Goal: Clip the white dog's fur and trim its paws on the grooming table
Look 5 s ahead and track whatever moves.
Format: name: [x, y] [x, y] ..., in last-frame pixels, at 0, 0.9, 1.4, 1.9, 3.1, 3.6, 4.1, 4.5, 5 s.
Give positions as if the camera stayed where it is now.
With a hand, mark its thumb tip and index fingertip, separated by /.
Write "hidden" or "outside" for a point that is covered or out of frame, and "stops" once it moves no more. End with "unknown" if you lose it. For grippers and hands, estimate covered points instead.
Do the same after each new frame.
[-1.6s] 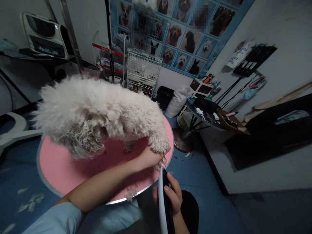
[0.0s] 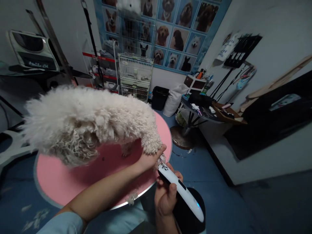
white and black electric clipper: [181, 191] [179, 179] [182, 187] [185, 199] hidden [165, 198] [182, 202] [181, 179] [142, 183]
fluffy white dog: [97, 122] [98, 121] [100, 121] hidden [101, 120] [102, 121] [102, 122] [100, 120] [108, 121]
right hand: [174, 181]/[175, 175] [180, 174]/[173, 167] unknown

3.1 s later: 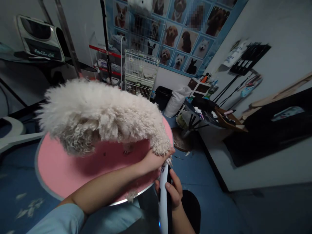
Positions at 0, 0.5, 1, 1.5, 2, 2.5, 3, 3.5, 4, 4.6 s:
white and black electric clipper: hidden [165, 199] [183, 205] [182, 182] [143, 182] [167, 161] [149, 166] [137, 164] [155, 151] [151, 145]
fluffy white dog: [107, 116] [108, 117] [108, 118] [107, 116] [114, 117] [119, 117] [119, 111] [115, 110] [111, 108] [112, 108]
left hand: [177, 149]/[170, 156] [177, 151]/[170, 159] [176, 150]/[169, 156] [173, 149]/[164, 152] [159, 157]/[153, 160] [144, 130]/[139, 141] [130, 133]/[135, 143] unknown

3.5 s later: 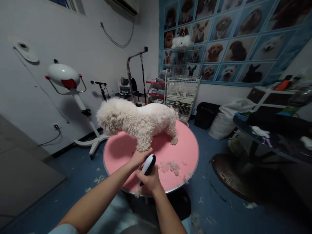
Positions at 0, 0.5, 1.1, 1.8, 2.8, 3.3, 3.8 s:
white and black electric clipper: [148, 167] [168, 164] [165, 156] [167, 157] [161, 171] [174, 158] [173, 151]
right hand: [139, 170]/[141, 171] [161, 159]/[159, 159] [157, 152]/[157, 152] [157, 153]/[158, 151] [151, 168]/[156, 160] [166, 152]/[165, 153] [168, 148]/[167, 149]

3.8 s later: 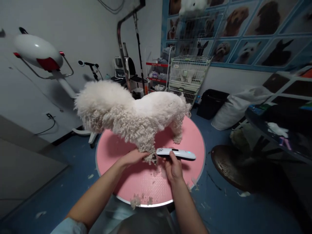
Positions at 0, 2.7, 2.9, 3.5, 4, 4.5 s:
white and black electric clipper: [175, 154] [178, 156] [177, 154] [181, 158] stops

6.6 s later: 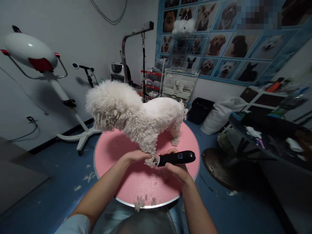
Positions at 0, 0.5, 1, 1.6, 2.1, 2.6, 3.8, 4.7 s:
white and black electric clipper: [176, 158] [174, 157] [177, 156] [166, 152] [176, 153] [173, 156] [171, 156] [165, 165]
right hand: [166, 163]/[168, 155] [167, 163]/[168, 154] [171, 163]/[170, 153] [160, 162]/[161, 154] [166, 156]/[168, 152] [162, 162]/[165, 154] [164, 162]/[165, 155] [155, 166]/[159, 160]

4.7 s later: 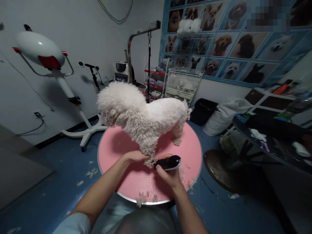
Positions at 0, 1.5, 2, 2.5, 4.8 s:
white and black electric clipper: [168, 163] [145, 170] [204, 190] [220, 187] [168, 201]
left hand: [153, 157]/[153, 158] [151, 148]/[148, 151] [163, 146]/[163, 144] [173, 145]/[174, 149] unknown
right hand: [157, 164]/[161, 158] [138, 170]/[137, 169] [202, 184]/[195, 184] [219, 179]/[215, 177] [161, 179]/[172, 179]

